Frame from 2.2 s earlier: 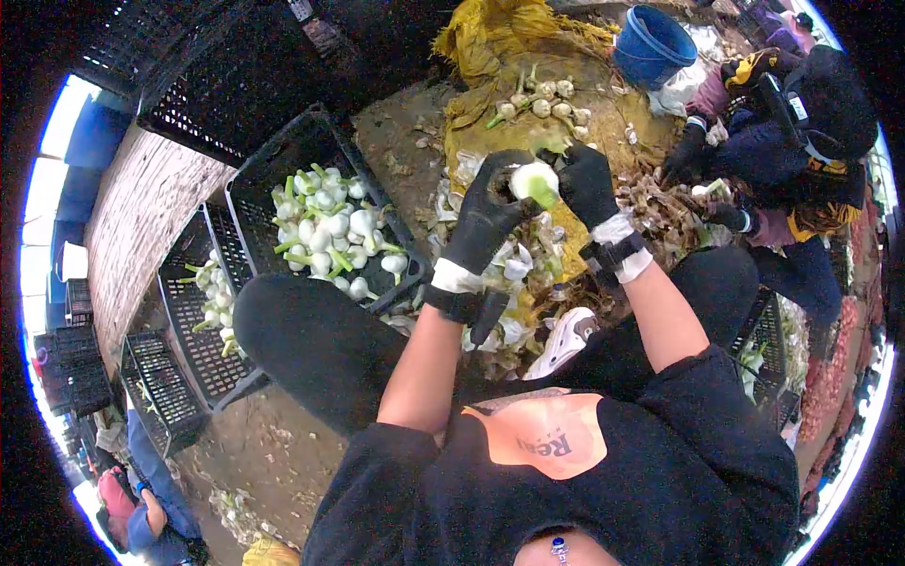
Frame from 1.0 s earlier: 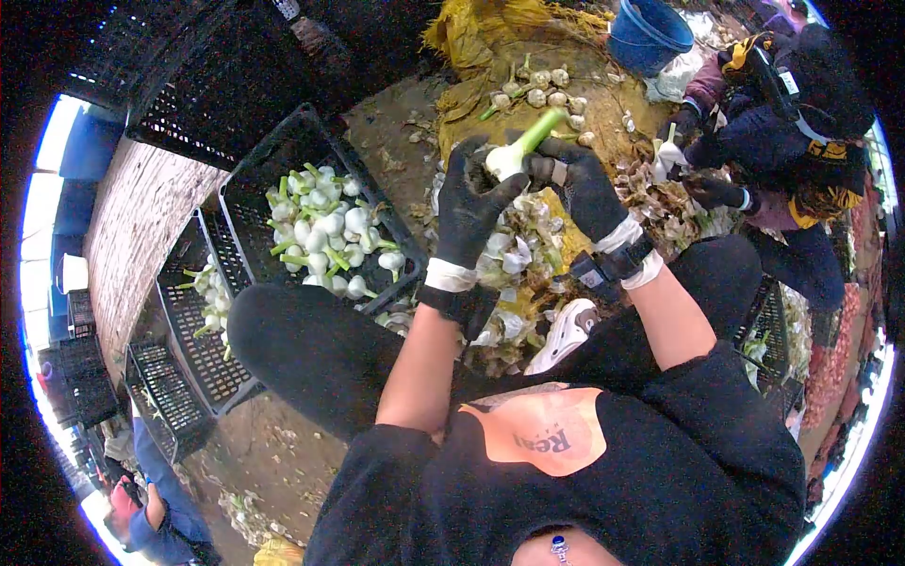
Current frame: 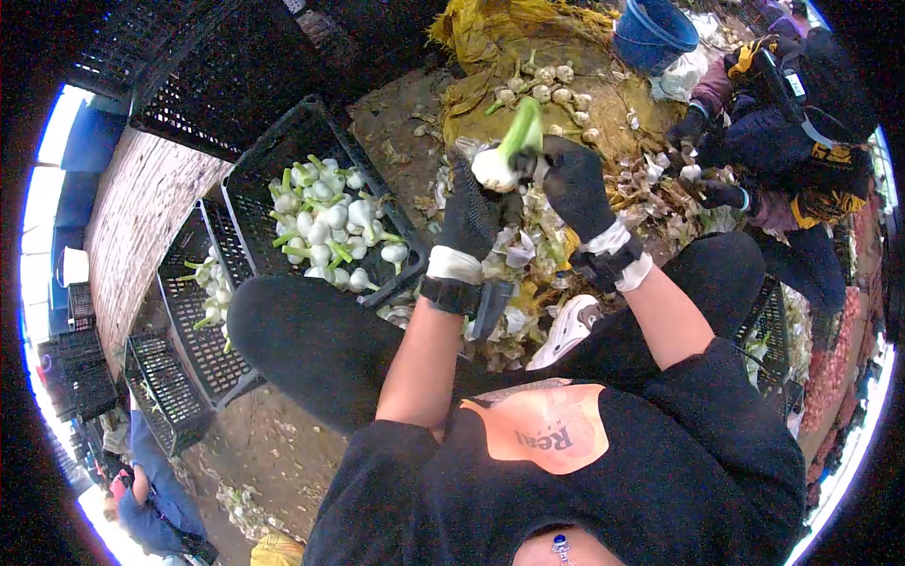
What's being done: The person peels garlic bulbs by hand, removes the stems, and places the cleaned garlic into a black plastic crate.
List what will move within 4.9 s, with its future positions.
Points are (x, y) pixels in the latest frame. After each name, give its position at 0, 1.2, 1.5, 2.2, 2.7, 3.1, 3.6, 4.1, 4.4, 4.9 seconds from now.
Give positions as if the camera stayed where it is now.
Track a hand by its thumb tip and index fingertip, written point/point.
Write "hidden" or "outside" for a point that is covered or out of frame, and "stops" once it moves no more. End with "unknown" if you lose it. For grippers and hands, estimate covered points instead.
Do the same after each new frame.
garlic bulb with stem: (496, 167) (461, 155) (462, 159) (219, 248) hidden hidden hidden hidden hidden hidden
garlic bulb with stem: (590, 136) (590, 136) (590, 136) (590, 136) (511, 132) (452, 134) (499, 157) (476, 173) (474, 180) (483, 182)
left hand: (484, 160)/(501, 153) (452, 150)/(460, 130) (457, 157)/(463, 141) (271, 221)/(257, 207) (414, 194)/(402, 170) (484, 167)/(462, 144) (497, 184)/(465, 144) (477, 168)/(466, 144) (497, 176)/(475, 151) (491, 198)/(464, 163)
right hand: (518, 162)/(520, 151) (524, 165)/(503, 161) (517, 185)/(506, 161) (534, 150)/(540, 137) (518, 141)/(519, 122) (489, 153)/(486, 140) (501, 164)/(487, 156) (498, 160)/(493, 163) (500, 170)/(499, 159) (521, 166)/(514, 147)

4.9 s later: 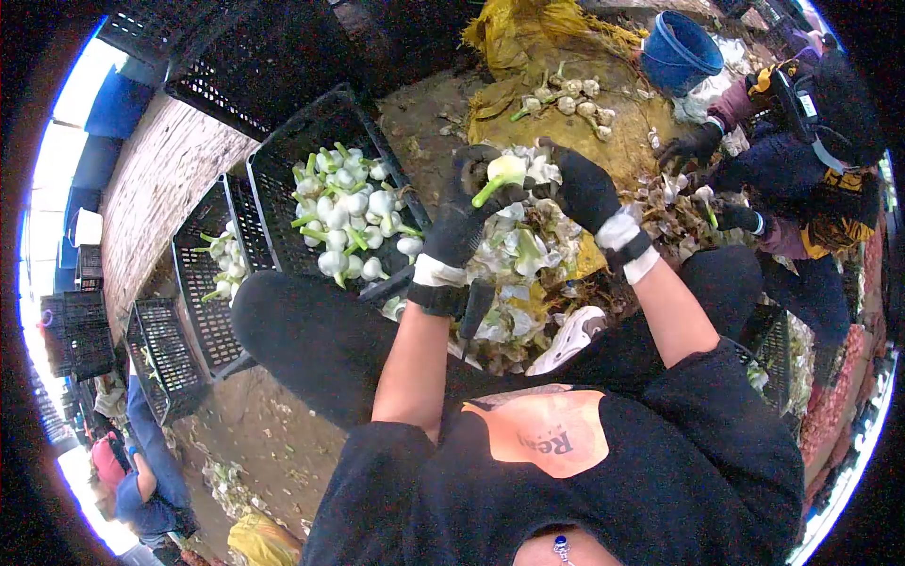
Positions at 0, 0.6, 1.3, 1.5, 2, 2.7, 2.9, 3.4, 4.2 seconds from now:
garlic bulb with stem: (505, 173) (508, 168) (504, 165) (500, 176) (482, 174) (218, 244) hidden hidden hidden
garlic bulb with stem: (530, 105) (530, 105) (530, 105) (530, 105) (530, 105) (530, 105) (528, 111) (520, 129) (505, 166)
left hand: (509, 197)/(487, 161) (514, 181)/(499, 155) (503, 166)/(496, 148) (498, 173)/(500, 145) (497, 175)/(491, 145) (311, 187)/(289, 167) (374, 178)/(359, 158) (382, 168)/(377, 141) (502, 174)/(473, 142)
right hand: (540, 170)/(535, 152) (534, 166)/(538, 167) (530, 183)/(528, 167) (530, 173)/(537, 172) (515, 184)/(505, 166) (506, 146)/(504, 133) (516, 130)/(521, 125) (518, 139)/(516, 131) (523, 135)/(509, 134)

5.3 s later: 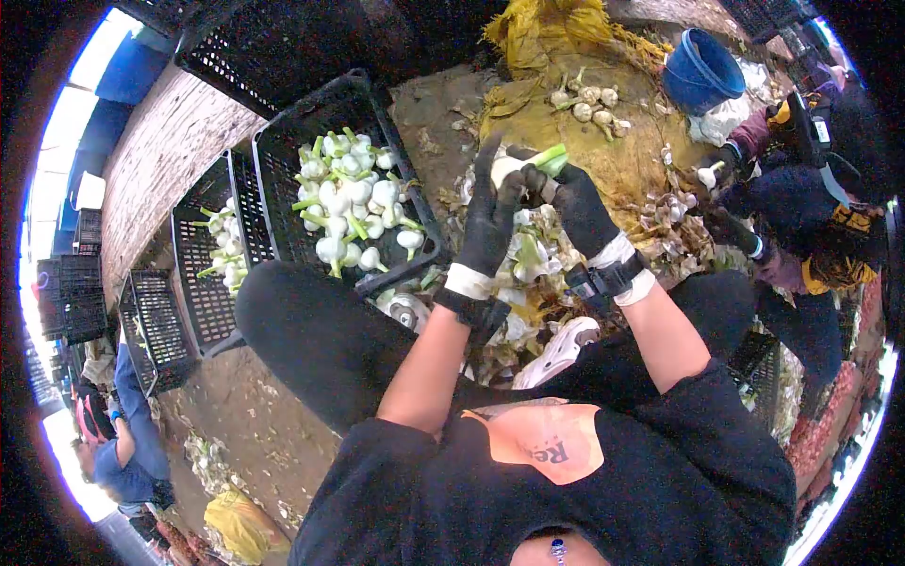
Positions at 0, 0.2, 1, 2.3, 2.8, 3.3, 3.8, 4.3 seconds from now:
garlic bulb with stem: (509, 173) (501, 183) (505, 164) (493, 174) (492, 172) (477, 177) (351, 189) hidden
left hand: (498, 172)/(494, 147) (477, 172)/(498, 155) (506, 181)/(482, 154) (501, 189)/(471, 150) (505, 187)/(476, 155) (479, 194)/(466, 170) (362, 205)/(371, 177) (413, 186)/(421, 165)
right hand: (522, 175)/(509, 169) (517, 179)/(513, 169) (542, 169)/(537, 161) (528, 173)/(517, 152) (524, 171)/(527, 160) (520, 188)/(516, 180) (538, 182)/(540, 179) (584, 139)/(589, 140)

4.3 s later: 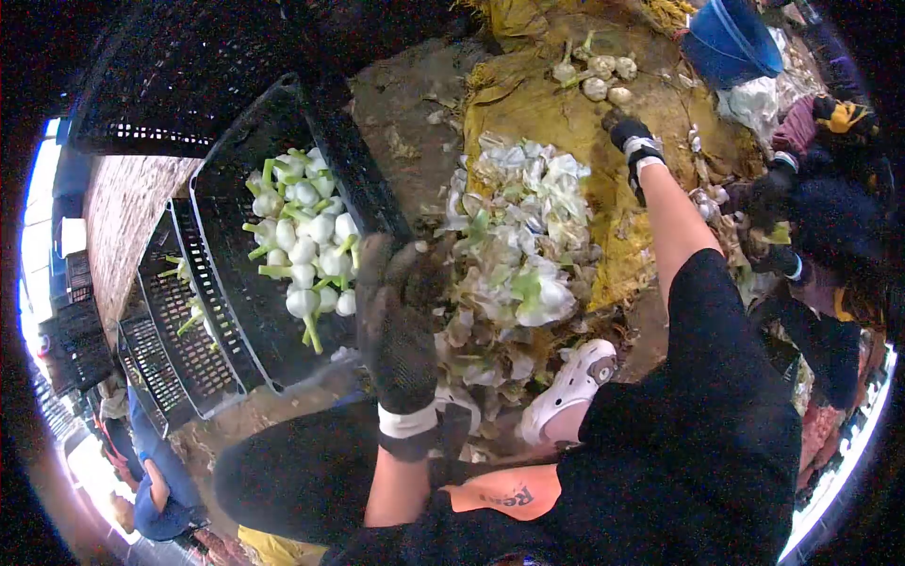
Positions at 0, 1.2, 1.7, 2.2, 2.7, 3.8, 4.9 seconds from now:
garlic bulb with stem: (619, 96) (533, 304) (537, 309) (525, 298) (524, 312) (556, 352) (523, 307)
left hand: (360, 294)/(373, 240) (520, 475)/(445, 452) (471, 471)/(498, 404) (515, 479)/(528, 438) (527, 473)/(498, 452) (539, 496)/(545, 453) (500, 484)/(504, 447)
right hand: (599, 123)/(604, 123) (514, 526)/(503, 496) (537, 463)/(527, 440) (547, 453)/(546, 434) (559, 465)/(553, 457) (590, 422)/(596, 421) (580, 404)/(573, 390)

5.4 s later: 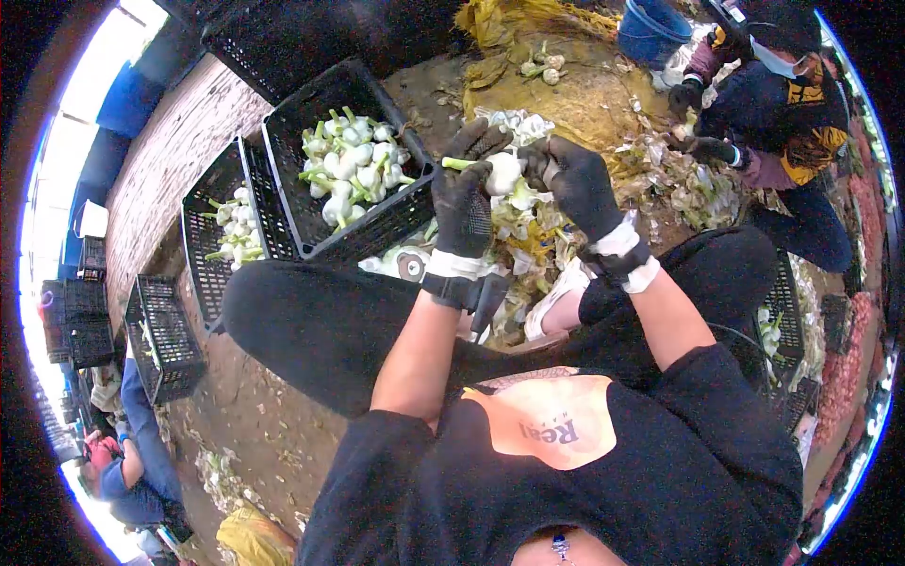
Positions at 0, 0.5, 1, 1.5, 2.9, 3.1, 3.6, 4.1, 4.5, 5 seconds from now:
garlic bulb with stem: (502, 173) (502, 180) (504, 177) (480, 184) hidden hidden hidden hidden hidden hidden
garlic bulb with stem: (550, 75) (550, 75) (550, 75) (550, 75) (507, 74) (471, 123) (482, 122) (488, 128) (484, 139) (513, 169)
left hand: (488, 166)/(477, 131) (512, 171)/(510, 135) (488, 173)/(471, 124) (448, 156)/(452, 144) (486, 143)/(473, 119) (489, 143)/(456, 120) (506, 140)/(460, 100) (471, 123)/(480, 107) (496, 137)/(493, 127) (513, 183)/(496, 148)
right hand: (530, 166)/(524, 159) (516, 176)/(522, 169) (532, 175)/(522, 168) (504, 173)/(496, 170) (524, 70)/(520, 67) (498, 76)/(488, 83) (490, 116)/(487, 122) (505, 121)/(502, 131) (522, 130)/(518, 118) (547, 111)/(527, 98)

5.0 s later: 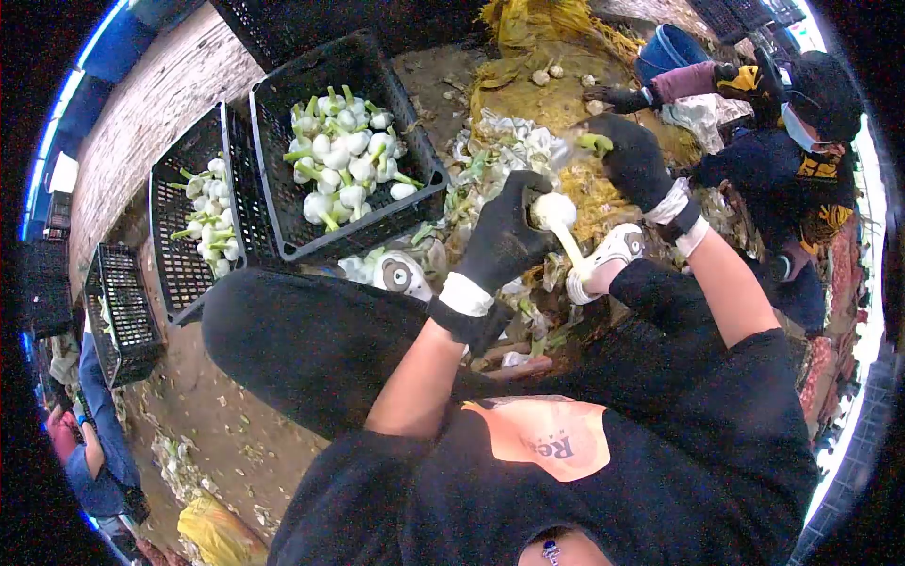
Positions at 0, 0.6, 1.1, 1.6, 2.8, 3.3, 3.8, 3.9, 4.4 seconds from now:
garlic bulb with stem: (553, 214) (542, 204) (495, 183) (475, 169) (410, 135) hidden hidden hidden hidden
garlic bulb with stem: (540, 78) (540, 78) (540, 78) (540, 78) (540, 78) (540, 78) (537, 75) (534, 81) (486, 159)
left hand: (548, 227)/(536, 185) (534, 211)/(520, 178) (493, 168)/(493, 138) (475, 182)/(462, 157) (398, 134)/(403, 121) (396, 101)/(398, 93) (471, 109)/(459, 106) (475, 118)/(462, 114) (507, 166)/(477, 139)
right hand: (589, 151)/(572, 133) (569, 202)/(553, 186) (555, 218)/(544, 209) (496, 163)/(485, 158) (498, 189)/(488, 175) (546, 103)/(545, 95) (529, 78)/(530, 67) (527, 82)/(528, 72) (515, 141)/(501, 134)

